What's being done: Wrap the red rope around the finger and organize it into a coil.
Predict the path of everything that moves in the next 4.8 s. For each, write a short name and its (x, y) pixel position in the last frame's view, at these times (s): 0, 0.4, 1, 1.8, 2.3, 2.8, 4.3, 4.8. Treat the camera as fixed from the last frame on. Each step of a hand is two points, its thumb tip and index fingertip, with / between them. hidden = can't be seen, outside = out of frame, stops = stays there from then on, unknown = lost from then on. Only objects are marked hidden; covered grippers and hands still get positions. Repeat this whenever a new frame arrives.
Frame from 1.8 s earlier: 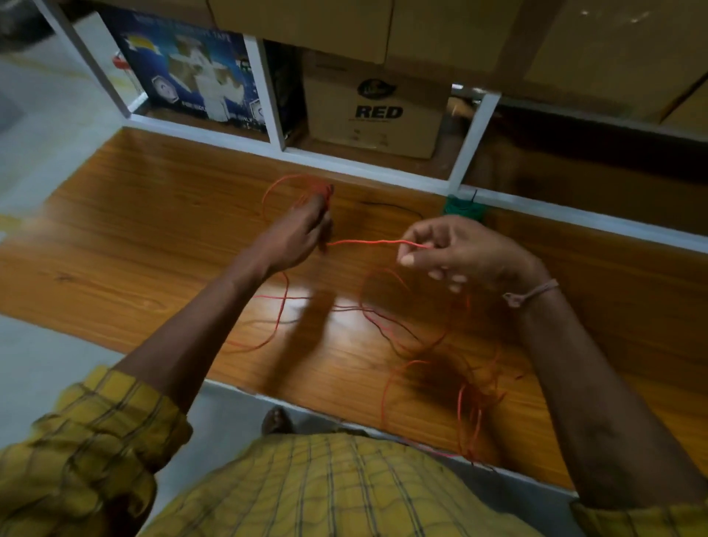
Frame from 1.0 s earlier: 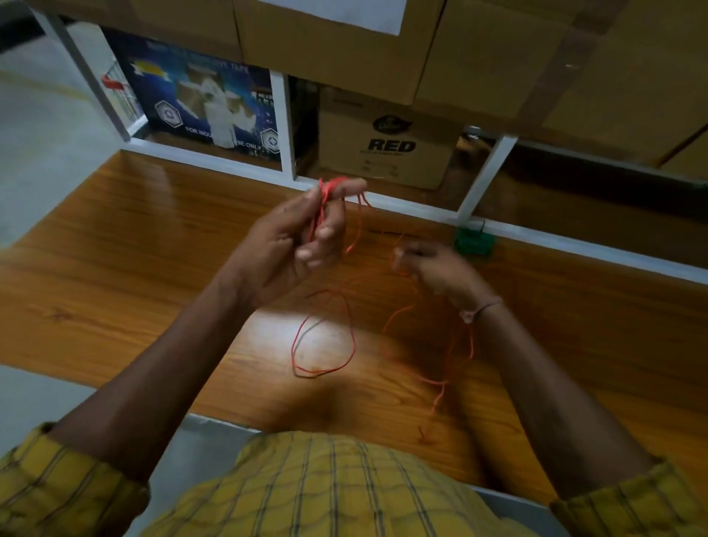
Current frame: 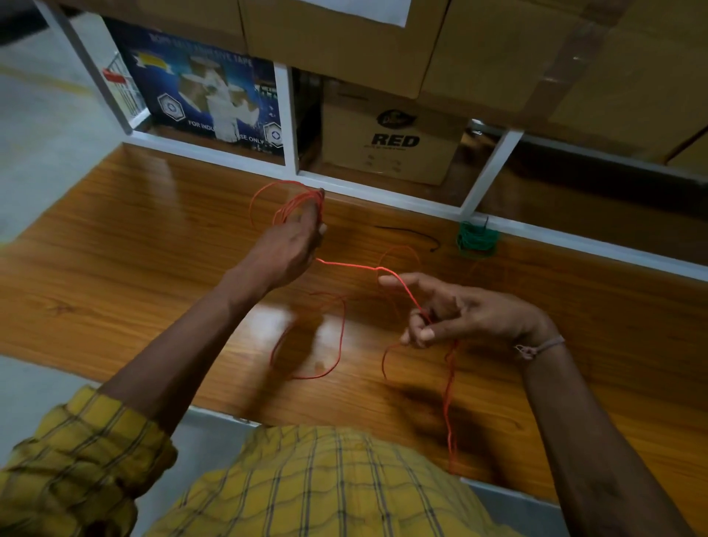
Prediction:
red rope: (371, 268) (383, 251) (404, 255) (378, 282) (362, 254) (284, 223) (338, 231) (326, 220)
left hand: (324, 225)/(320, 202) (335, 226)/(328, 212) (357, 271)/(362, 293) (361, 210)/(362, 183) (333, 248)/(336, 232) (314, 244)/(300, 228) (348, 249)/(350, 244) (329, 204)/(383, 198)
right hand: (422, 336)/(385, 289) (429, 271)/(422, 271) (451, 253)/(440, 252) (413, 277)/(394, 280) (422, 262)/(411, 277) (429, 267)/(452, 267) (430, 213)/(407, 214) (386, 225)/(377, 249)

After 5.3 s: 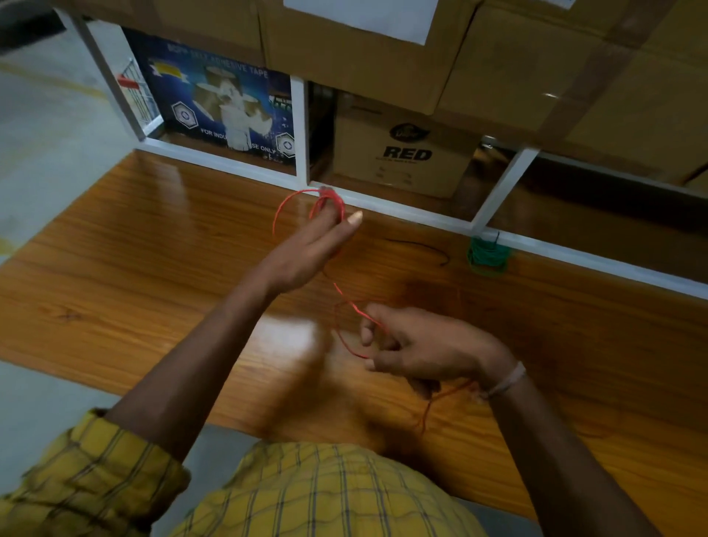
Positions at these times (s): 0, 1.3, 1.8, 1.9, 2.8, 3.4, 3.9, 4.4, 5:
red rope: (334, 204) (367, 238) (361, 280) (366, 287) (340, 203) (379, 279) (364, 244) (339, 218) (368, 286)
left hand: (362, 216)/(369, 200) (376, 212)/(380, 209) (369, 246)/(395, 269) (366, 241)/(401, 280) (360, 209)/(362, 194) (379, 289)/(385, 313) (345, 189)/(412, 222) (324, 180)/(354, 194) (357, 234)/(402, 279)
right hand: (367, 359)/(366, 340) (355, 320)/(351, 340) (459, 230)/(447, 243) (454, 221)/(446, 233) (358, 375)/(353, 360) (439, 262)/(430, 266) (380, 286)/(369, 280) (358, 340)/(353, 336) (430, 238)/(421, 248)

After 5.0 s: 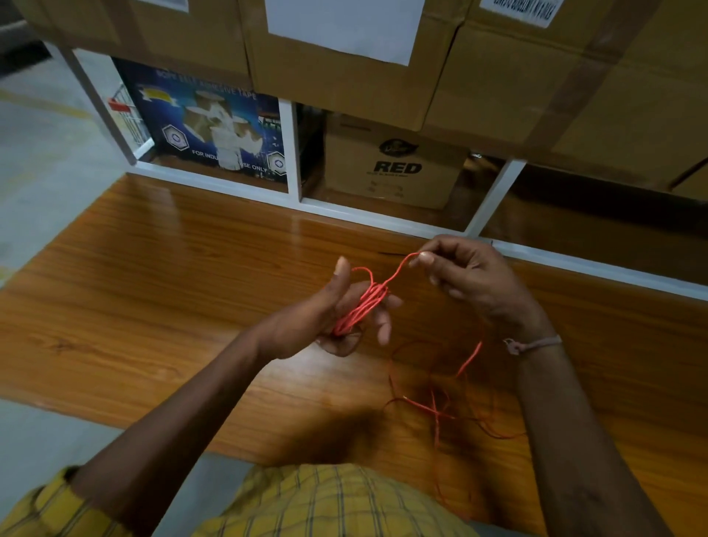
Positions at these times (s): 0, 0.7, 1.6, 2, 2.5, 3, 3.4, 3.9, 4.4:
red rope: (363, 307) (315, 222) (359, 304) (327, 227) (313, 228) (357, 309) (359, 269) (347, 233) (335, 303)
left hand: (348, 258)/(396, 298) (269, 178)/(337, 199) (337, 244)/(407, 299) (250, 177)/(363, 191) (339, 238)/(340, 224) (355, 273)/(385, 315) (299, 200)/(418, 252) (369, 247)/(370, 236) (331, 255)/(360, 311)
right hand: (422, 256)/(414, 266) (352, 360)/(349, 351) (409, 261)/(406, 270) (358, 346)/(361, 337) (387, 407)/(350, 354) (475, 267)/(437, 257) (406, 288)/(395, 302) (389, 371)/(370, 363) (502, 260)/(460, 245)

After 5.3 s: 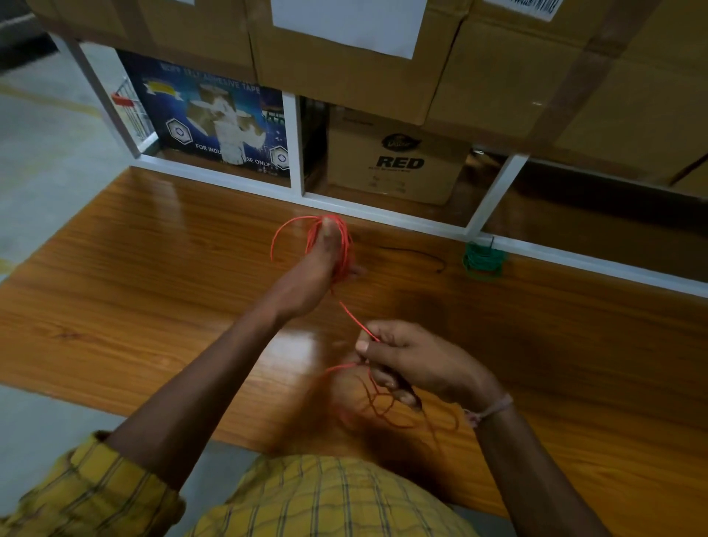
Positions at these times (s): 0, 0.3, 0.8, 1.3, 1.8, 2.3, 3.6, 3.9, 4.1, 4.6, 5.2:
red rope: (342, 246) (327, 249) (349, 314) (330, 214) (357, 284) (360, 288) (384, 302) (393, 305) (389, 295) (336, 222) (378, 290)
left hand: (331, 221)/(359, 239) (354, 260)/(346, 264) (355, 287)/(380, 323) (324, 187)/(343, 175) (371, 292)/(361, 306) (361, 260)/(401, 284) (379, 287)/(381, 303) (382, 290)/(389, 307) (377, 275)/(387, 291) (324, 189)/(348, 196) (377, 250)/(408, 288)
right hand: (358, 343)/(361, 362) (415, 340)/(388, 328) (438, 278)/(416, 276) (382, 340)/(372, 329) (423, 319)/(422, 310) (407, 303)/(418, 321) (411, 294)/(419, 299) (417, 290)/(417, 294) (415, 288)/(418, 296) (387, 346)/(390, 352) (447, 259)/(424, 258)

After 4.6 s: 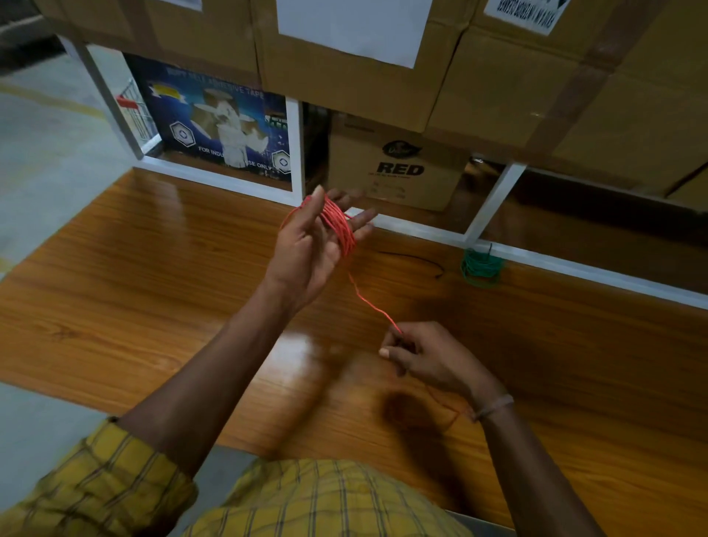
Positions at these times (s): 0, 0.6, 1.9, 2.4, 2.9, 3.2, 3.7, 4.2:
red rope: (336, 225) (376, 293) (352, 314) (346, 288) (344, 257) (342, 294) (339, 330) (359, 301)
left hand: (326, 192)/(349, 200) (377, 253)/(407, 291) (351, 252)/(381, 315) (300, 207)/(405, 300) (295, 205)/(369, 235) (338, 256)/(359, 285) (348, 272)/(373, 340) (306, 213)/(416, 308)
right hand: (385, 350)/(388, 356) (445, 263)/(423, 262) (445, 250)/(422, 258) (396, 275)/(392, 296) (356, 357)/(343, 367) (423, 311)/(424, 320) (455, 240)/(438, 245) (372, 302)/(376, 316)

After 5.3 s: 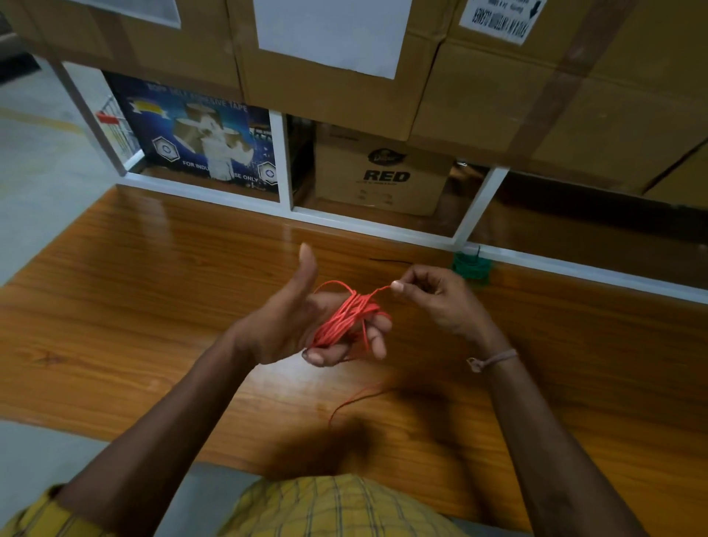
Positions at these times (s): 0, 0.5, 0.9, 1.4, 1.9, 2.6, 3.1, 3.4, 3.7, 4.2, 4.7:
red rope: (348, 318) (323, 254) (317, 284) (325, 295) (307, 255) (334, 288) (345, 320) (343, 295) (341, 288) (342, 301) (349, 306)
left hand: (317, 252)/(388, 317) (280, 211)/(349, 228) (319, 258)/(342, 273) (273, 230)/(373, 290) (285, 218)/(330, 238) (352, 314)/(353, 303) (356, 340)/(340, 341) (346, 296)/(350, 304) (341, 262)/(340, 285) (335, 266)/(338, 284) (356, 245)/(354, 284)
right hand: (395, 284)/(397, 296) (335, 327)/(321, 329) (380, 300)/(379, 309) (376, 271)/(372, 280) (327, 342)/(337, 357) (361, 285)/(362, 282) (385, 283)/(354, 265) (383, 300)/(359, 291) (367, 293)/(362, 294) (368, 305)/(360, 292) (368, 312)/(368, 305)

